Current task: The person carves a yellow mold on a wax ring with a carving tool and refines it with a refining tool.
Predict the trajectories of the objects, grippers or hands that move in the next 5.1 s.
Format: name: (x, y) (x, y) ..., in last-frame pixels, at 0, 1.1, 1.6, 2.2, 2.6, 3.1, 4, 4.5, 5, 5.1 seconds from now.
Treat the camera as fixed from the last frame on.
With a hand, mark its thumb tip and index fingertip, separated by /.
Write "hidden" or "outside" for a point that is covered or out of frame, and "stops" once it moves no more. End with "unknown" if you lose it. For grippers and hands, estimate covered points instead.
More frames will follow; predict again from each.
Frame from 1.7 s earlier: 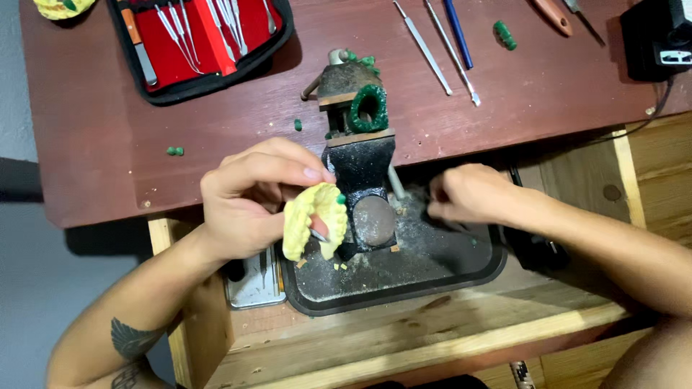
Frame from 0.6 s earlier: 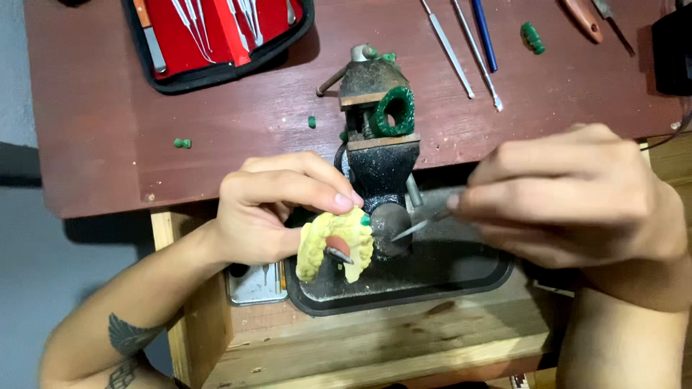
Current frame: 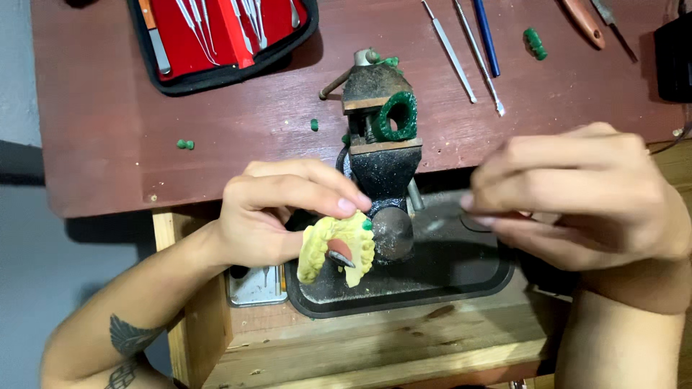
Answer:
thin dark metal needle file: (467, 210) (453, 224) (453, 226) (450, 222) (463, 206) (450, 222) (449, 224) (449, 223) (458, 219) (457, 218)
left hand: (347, 260)/(348, 211) (352, 258)/(345, 209) (351, 257)/(344, 211) (349, 254)/(342, 211) (348, 257)/(343, 205) (349, 256)/(345, 205) (349, 254)/(342, 206) (349, 254)/(342, 206) (344, 251)/(342, 198) (344, 251)/(343, 198)
right hand: (478, 218)/(477, 208) (422, 222)/(401, 215) (425, 226)/(401, 217) (416, 225)/(393, 214) (444, 206)/(419, 204) (408, 225)/(391, 211) (414, 226)/(394, 216) (412, 225)/(394, 214) (417, 221)/(399, 213) (411, 221)/(396, 213)

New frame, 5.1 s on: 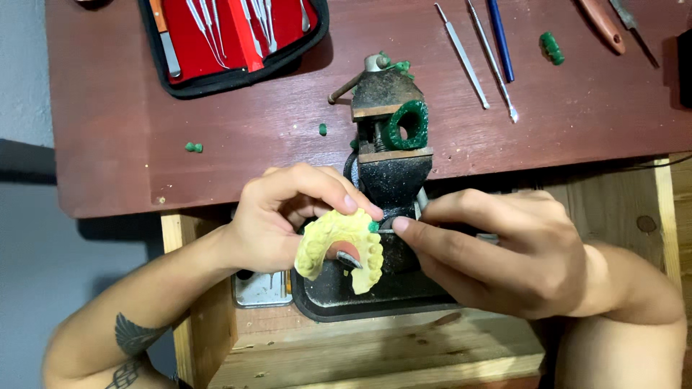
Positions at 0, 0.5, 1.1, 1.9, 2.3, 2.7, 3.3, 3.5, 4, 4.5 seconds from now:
thin dark metal needle file: (468, 232) (466, 232) (460, 229) (457, 228) (458, 226) (480, 214) (471, 205) (470, 206) (472, 207) (477, 207)
left hand: (351, 262)/(350, 208) (348, 260)/(347, 206) (347, 259)/(346, 205) (343, 252)/(344, 205) (344, 253)/(346, 204) (360, 259)/(370, 218) (358, 240)/(374, 203) stops
right hand: (421, 234)/(405, 225) (420, 233)/(400, 222) (413, 231)/(396, 220) (413, 233)/(391, 222) (408, 230)/(393, 222) (437, 226)/(413, 222) (415, 230)/(398, 224) (415, 233)/(395, 224) (415, 226)/(400, 224) (418, 232)/(399, 223)

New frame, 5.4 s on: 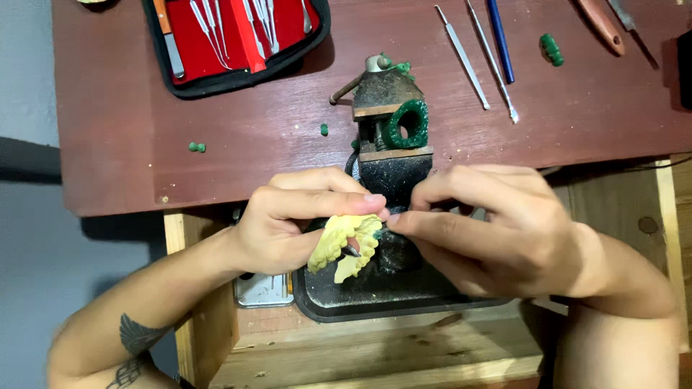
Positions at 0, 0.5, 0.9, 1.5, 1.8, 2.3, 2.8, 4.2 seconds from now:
left hand: (358, 238)/(374, 201) (355, 230)/(376, 193) (356, 238)/(372, 205) (357, 241)/(370, 205) (360, 249)/(368, 202) (360, 253)/(371, 218) (362, 252)/(372, 218) (362, 244)/(369, 219)
right hand: (414, 226)/(399, 217) (416, 226)/(395, 218) (413, 228)/(396, 222) (418, 226)/(400, 217) (433, 223)/(414, 217) (419, 227)/(401, 220) stops

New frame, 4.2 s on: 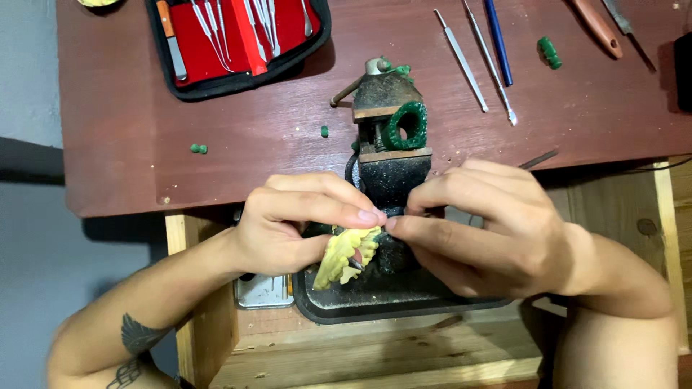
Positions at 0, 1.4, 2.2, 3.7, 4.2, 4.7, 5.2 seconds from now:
thin dark metal needle file: (467, 196) (462, 197) (474, 234) (472, 181) (461, 190) (480, 187) (471, 191)
right hand: (414, 230)/(397, 221) (409, 227)/(392, 224) (421, 248)/(403, 232) (418, 220)/(395, 220) (416, 215)/(389, 221) (431, 218)/(406, 221) (415, 220)/(396, 223)

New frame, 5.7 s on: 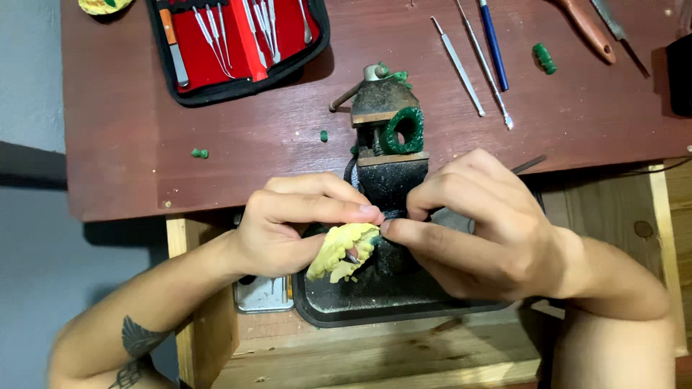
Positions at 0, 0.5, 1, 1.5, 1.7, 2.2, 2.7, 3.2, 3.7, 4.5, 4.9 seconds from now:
yellow dental mold with green wax tooth: (345, 249) (343, 247) (347, 247) (344, 244) (343, 243) (348, 246) (349, 254) (353, 265) stops
thin dark metal needle file: (460, 200) (474, 196) (457, 204) (477, 192) (474, 194) (461, 208) (476, 221) (460, 238) (459, 241) (461, 246) (464, 246)
left hand: (356, 244)/(369, 213) (356, 244)/(370, 213) (359, 246)/(369, 213) (357, 247)/(369, 210) (355, 244)/(371, 209) (359, 253)/(369, 209) (359, 266)/(367, 205) (354, 266)/(359, 226) (358, 269)/(358, 228) (362, 266)/(363, 232) (360, 265)/(364, 229)
right hand: (409, 222)/(392, 225) (426, 230)/(408, 223) (411, 227)/(392, 226) (424, 220)/(408, 220) (422, 222)/(403, 225) (409, 230)/(393, 226) (423, 233)/(411, 220) (410, 246)/(392, 233) (411, 253)/(390, 233) (413, 249)/(396, 236) (408, 244)/(397, 230)

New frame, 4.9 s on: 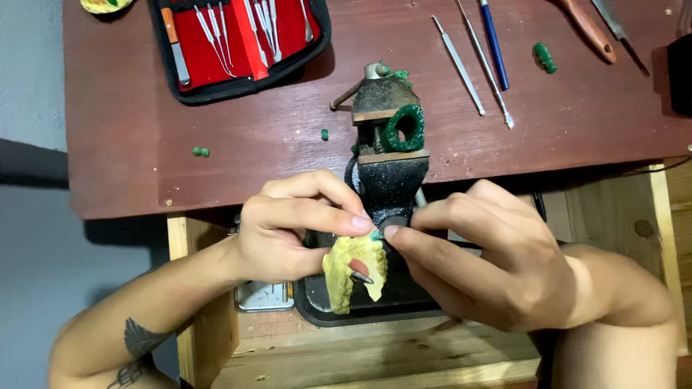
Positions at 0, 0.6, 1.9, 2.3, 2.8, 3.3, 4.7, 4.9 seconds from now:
yellow dental mold with green wax tooth: (355, 267) (347, 267) (341, 232) (334, 230) (338, 249) (344, 246) (352, 256) (352, 256)
thin dark metal needle file: (463, 244) (503, 272) (448, 242) (448, 242) (448, 242) hidden hidden hidden
silver double-ended wax carving tool: (484, 63) (484, 63) (482, 59) (473, 66) (628, 149) (511, 222) (532, 254) (531, 257)
left hand: (359, 263)/(363, 227) (358, 265)/(362, 228) (350, 237)/(353, 189) (345, 237)/(353, 183) (354, 256)/(359, 207) (356, 257)/(366, 204) (362, 253)/(360, 216) (363, 258)/(360, 216)
right hand: (407, 242)/(396, 228) (456, 282)/(439, 266) (488, 100)/(520, 92) (488, 102)/(508, 106) (543, 187)/(572, 160) (426, 265)/(431, 239) (399, 239)/(421, 246) (404, 243)/(423, 249)

